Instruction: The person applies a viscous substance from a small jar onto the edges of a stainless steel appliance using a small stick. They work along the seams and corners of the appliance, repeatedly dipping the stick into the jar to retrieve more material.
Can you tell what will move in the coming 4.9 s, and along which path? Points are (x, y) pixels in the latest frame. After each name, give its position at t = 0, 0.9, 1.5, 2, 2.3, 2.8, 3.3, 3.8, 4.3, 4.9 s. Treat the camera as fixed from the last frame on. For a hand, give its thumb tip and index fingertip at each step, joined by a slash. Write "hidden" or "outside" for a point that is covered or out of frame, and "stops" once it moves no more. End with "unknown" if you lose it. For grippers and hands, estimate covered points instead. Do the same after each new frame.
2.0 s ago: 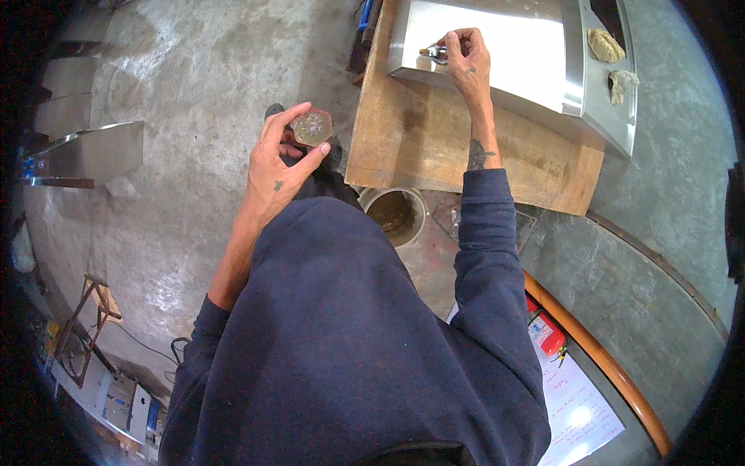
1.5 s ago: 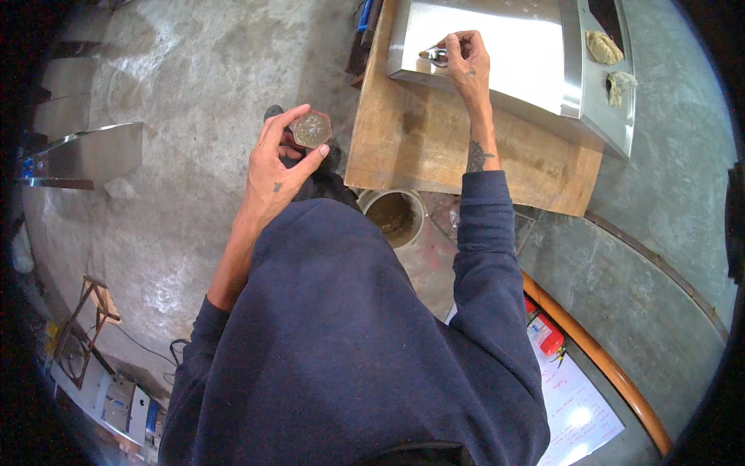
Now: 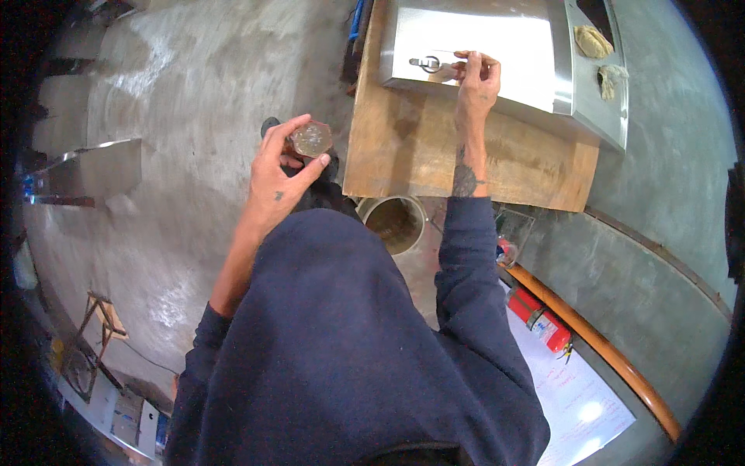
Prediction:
small faceted glass jar: (311, 139) (328, 119) (339, 114) (337, 118) (322, 121) (305, 131) (299, 129) stops
thin wooden stick: (459, 57) (468, 52) (359, 114) (378, 111) (471, 83) (454, 64) stops
left hand: (324, 158)/(308, 116) (335, 140)/(326, 97) (340, 138)/(339, 86) (340, 143)/(337, 90) (332, 143)/(322, 94) (314, 150)/(302, 106) (309, 148)/(297, 106) stops
right hand: (474, 52)/(471, 53) (486, 65)/(481, 63) (367, 126)/(376, 116) (408, 122)/(417, 118) (497, 85)/(493, 85) (477, 65)/(476, 67) (472, 64)/(471, 66) stops

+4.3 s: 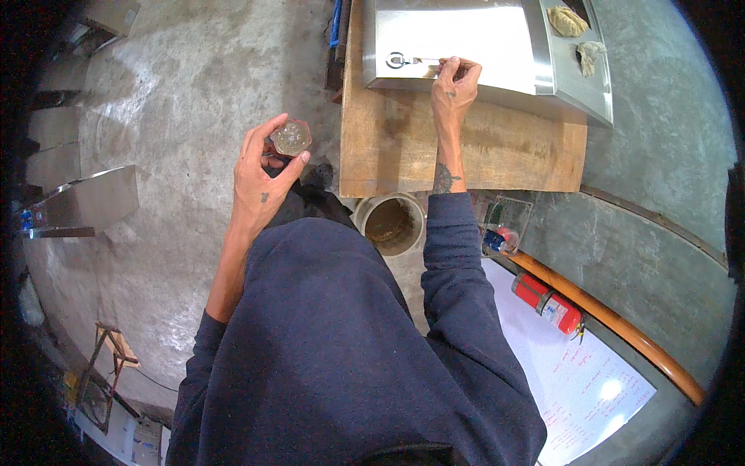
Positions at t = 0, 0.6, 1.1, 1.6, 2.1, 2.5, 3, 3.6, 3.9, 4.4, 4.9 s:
small faceted glass jar: (291, 137) (292, 138) (292, 137) (291, 138) (291, 138) (290, 138) (291, 140) (291, 139) (291, 138) (269, 85) outside
thin wooden stick: (432, 59) (431, 61) (431, 61) (432, 63) (433, 62) (433, 61) (432, 60) (433, 62) (441, 64) (429, 59) outside
left hand: (303, 154)/(285, 116) (304, 155)/(287, 116) (303, 156)/(286, 115) (302, 156)/(286, 117) (302, 156)/(284, 116) (301, 156)/(285, 116) (303, 156)/(287, 118) (303, 156)/(287, 118) (303, 155)/(286, 115) (281, 104)/(269, 66) outside
right hand: (453, 58)/(453, 61) (451, 58)/(452, 61) (451, 59)/(451, 62) (452, 59)/(453, 63) (452, 60)/(452, 63) (452, 59)/(452, 62) (452, 59)/(452, 62) (452, 60)/(452, 63) (462, 63)/(460, 66) (456, 60)/(451, 65) outside

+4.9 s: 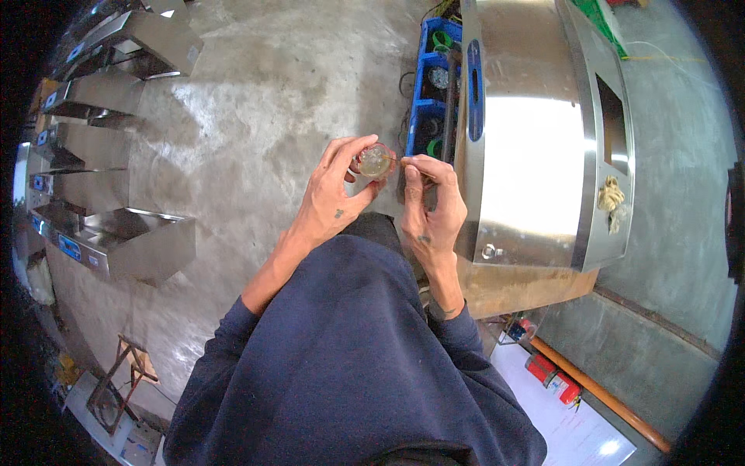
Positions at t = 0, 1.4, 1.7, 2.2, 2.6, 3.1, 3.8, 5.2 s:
small faceted glass jar: (374, 161) outside outside stops
thin wooden stick: (397, 161) outside outside (478, 2) (478, 1) outside (478, 1) outside
left hand: (377, 184)/(374, 137) outside outside stops
right hand: (409, 169)/(413, 160) outside (479, 6)/outside (474, 13)/outside (474, 12)/outside (475, 9)/outside (474, 11)/outside (499, 3)/outside

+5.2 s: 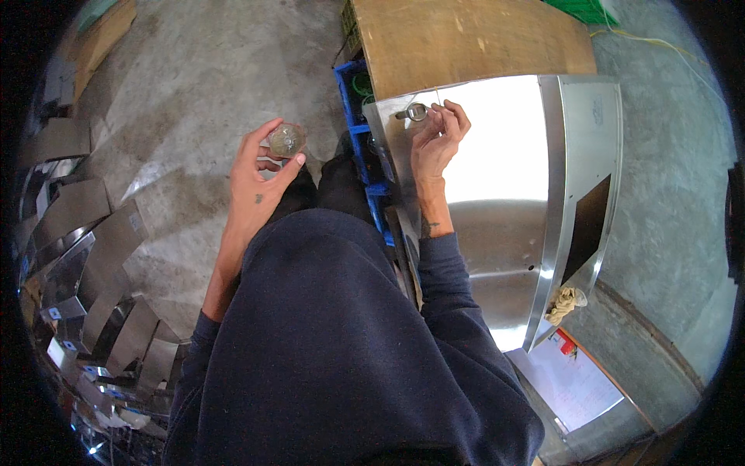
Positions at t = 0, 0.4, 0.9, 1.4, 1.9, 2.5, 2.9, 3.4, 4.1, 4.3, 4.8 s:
small faceted glass jar: (285, 141) (283, 142) (286, 140) (318, 137) (317, 143) (306, 147) stops
thin wooden stick: (440, 100) (444, 97) (456, 101) (339, 149) (351, 142) (435, 113) stops
left hand: (297, 156)/(280, 122) (296, 157)/(276, 119) (298, 157)/(280, 120) (326, 159)/(313, 113) (325, 164)/(313, 118) (316, 165)/(303, 124) stops
right hand: (434, 113)/(443, 106) (431, 109)/(440, 103) (452, 121)/(467, 115) (342, 168)/(351, 155) (367, 164)/(374, 159) (450, 124)/(451, 123) (444, 122)/(448, 120) stops

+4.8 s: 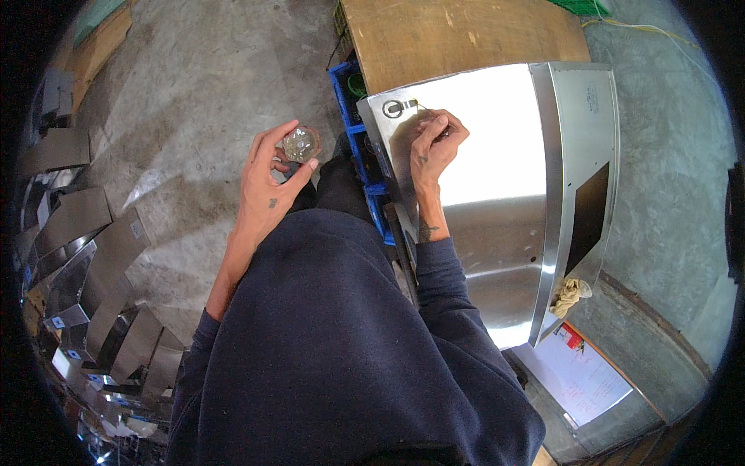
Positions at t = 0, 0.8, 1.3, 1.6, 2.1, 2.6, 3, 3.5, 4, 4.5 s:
small faceted glass jar: (300, 144) (300, 144) (298, 145) (307, 140) (306, 143) (342, 129) (370, 95) (386, 80) (404, 76) (404, 77)
thin wooden stick: (426, 108) (425, 108) (427, 110) (340, 145) (322, 146) (370, 136) (549, 98) (559, 78) stops
left hand: (311, 161)/(296, 121) (310, 163)/(295, 122) (310, 162)/(294, 121) (316, 161)/(301, 117) (314, 164)/(300, 117) (341, 150)/(338, 104) (376, 116)/(373, 75) (391, 99)/(386, 60) (407, 94)/(401, 57) (407, 96)/(404, 59)
right hand: (436, 116)/(441, 114) (436, 116)/(441, 115) (443, 121)/(445, 121) (358, 156)/(369, 149) (325, 157)/(333, 145) (371, 146)/(381, 140) (561, 119)/(558, 119) (578, 92)/(573, 93) (575, 89)/(568, 90) (574, 87)/(567, 89)

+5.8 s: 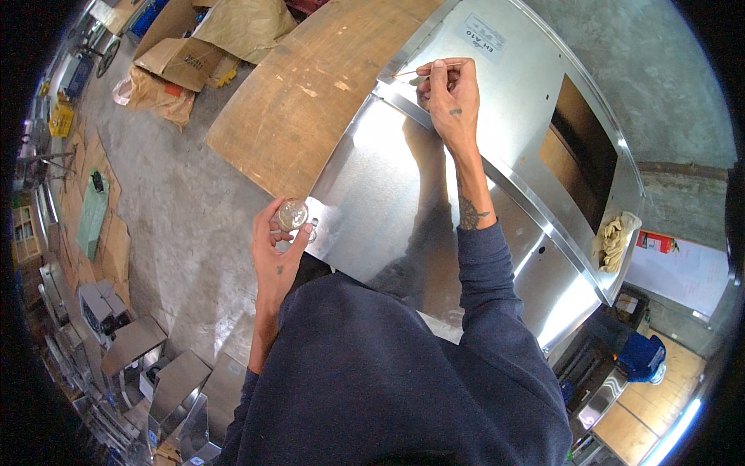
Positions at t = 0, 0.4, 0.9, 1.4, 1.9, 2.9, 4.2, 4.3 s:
small faceted glass jar: (292, 214) (294, 214) (294, 214) (296, 211) (304, 196) (299, 204) (301, 197) (301, 197)
thin wooden stick: (406, 72) (406, 72) (409, 73) (415, 71) (317, 201) (443, 59) (400, 81) (400, 80)
left hand: (306, 227)/(283, 199) (307, 227)/(284, 199) (308, 227)/(284, 200) (311, 224)/(288, 197) (316, 215)/(292, 176) (312, 219)/(292, 186) (312, 211)/(292, 181) (312, 211)/(293, 180)
right hand: (436, 61)/(435, 67) (436, 60)/(436, 66) (438, 61)/(437, 66) (444, 63)/(445, 68) (328, 207)/(330, 201) (473, 47)/(470, 53) (419, 59)/(422, 67) (419, 58)/(421, 67)

